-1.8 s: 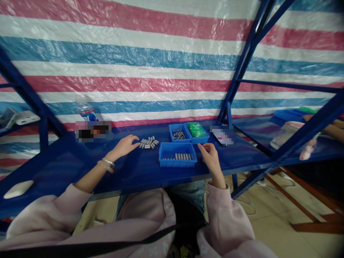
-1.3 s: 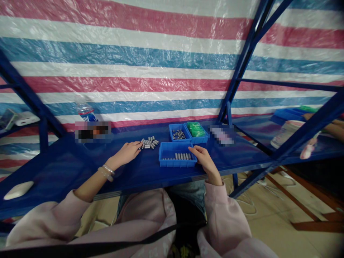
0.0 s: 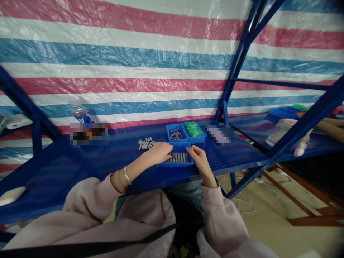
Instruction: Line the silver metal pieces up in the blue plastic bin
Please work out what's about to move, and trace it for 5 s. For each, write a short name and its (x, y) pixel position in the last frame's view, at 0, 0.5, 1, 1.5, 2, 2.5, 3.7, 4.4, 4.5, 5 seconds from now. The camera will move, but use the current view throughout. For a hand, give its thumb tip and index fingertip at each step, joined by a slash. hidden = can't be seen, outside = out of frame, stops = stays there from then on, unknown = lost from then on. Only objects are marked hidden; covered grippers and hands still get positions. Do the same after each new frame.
silver metal cylinder: hidden hidden hidden hidden (146, 152) (144, 152) hidden hidden hidden (168, 158)
left hand: (171, 156)/(170, 154) (172, 152)/(177, 150) (171, 155)/(177, 156) (142, 150)/(145, 146) (145, 156)/(147, 154) (144, 153)/(142, 152) (170, 155)/(171, 149) (170, 151)/(173, 149) (170, 151)/(173, 149) (157, 143)/(162, 140)

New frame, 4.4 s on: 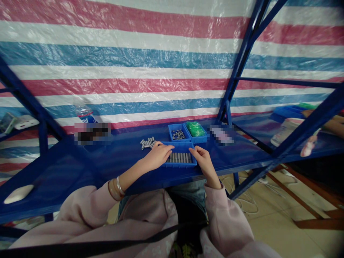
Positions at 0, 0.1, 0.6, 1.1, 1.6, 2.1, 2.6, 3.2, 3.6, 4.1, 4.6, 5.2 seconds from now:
silver metal cylinder: hidden hidden hidden hidden (142, 146) (143, 149) (146, 143) (166, 150) (167, 154) hidden hidden (168, 157)
left hand: (172, 151)/(175, 149) (172, 151)/(175, 149) (159, 144)/(164, 140) (144, 148)/(142, 148) (142, 148)/(145, 144) (145, 153)/(144, 149) (148, 145)/(146, 141) (167, 154)/(167, 151) (168, 156)/(166, 154) (170, 158)/(170, 157) (171, 154)/(174, 152) (155, 134)/(159, 132)

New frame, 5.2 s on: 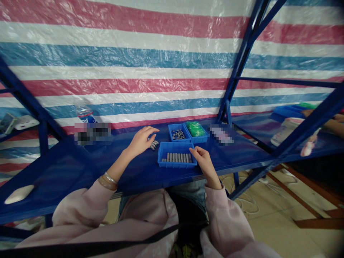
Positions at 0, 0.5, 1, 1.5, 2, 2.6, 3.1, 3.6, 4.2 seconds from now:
silver metal cylinder: hidden (149, 145) (148, 151) (150, 142) (165, 149) (166, 154) hidden hidden hidden
left hand: (154, 135)/(159, 132) (149, 146)/(149, 146) (150, 155)/(149, 151) (153, 145)/(150, 142) (166, 153)/(165, 148) (165, 157)/(165, 153) (165, 158)/(167, 156) (168, 154)/(168, 155) (168, 153)/(171, 156)

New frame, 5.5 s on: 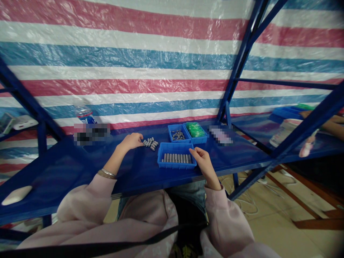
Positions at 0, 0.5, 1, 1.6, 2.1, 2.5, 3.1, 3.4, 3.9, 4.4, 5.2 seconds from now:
silver metal cylinder: (143, 142) (162, 140) hidden hidden hidden hidden hidden hidden hidden hidden (163, 158)
left hand: (143, 144)/(143, 141) (165, 143)/(167, 135) (163, 154)/(167, 151) (162, 154)/(169, 151) (162, 154)/(168, 152) (162, 155)/(168, 154) (162, 156)/(168, 153) (160, 155)/(168, 154) (161, 155)/(168, 155) (162, 155)/(168, 156) (146, 139)/(152, 135)

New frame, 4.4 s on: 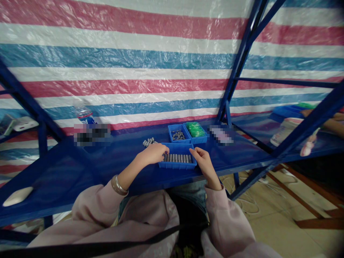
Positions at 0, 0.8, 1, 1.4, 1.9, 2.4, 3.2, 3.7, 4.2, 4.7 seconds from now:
silver metal cylinder: hidden hidden (143, 142) (143, 142) (162, 141) hidden hidden (166, 154) stops
left hand: (162, 156)/(168, 156) (146, 139)/(152, 135) (141, 145)/(150, 140) (141, 144)/(146, 141) (162, 142)/(166, 140) (164, 151)/(168, 155) (164, 149)/(165, 151) (152, 139)/(155, 132) (144, 146)/(147, 146) (140, 145)/(144, 143)

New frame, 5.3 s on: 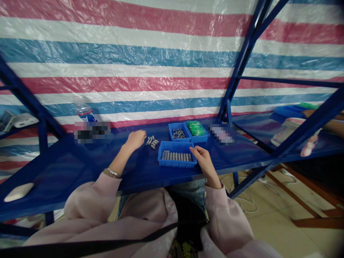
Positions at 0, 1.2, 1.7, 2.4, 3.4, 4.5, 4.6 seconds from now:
silver metal cylinder: (145, 138) (166, 149) (166, 149) (166, 149) (166, 149) hidden hidden
silver metal cylinder: hidden hidden hidden hidden (145, 141) (174, 150) (174, 151)
left hand: (145, 136)/(145, 137) (165, 146)/(168, 145) (167, 149)/(172, 153) (161, 137)/(164, 135) (144, 141)/(145, 143) (174, 151)/(178, 150) (173, 151)/(177, 152)

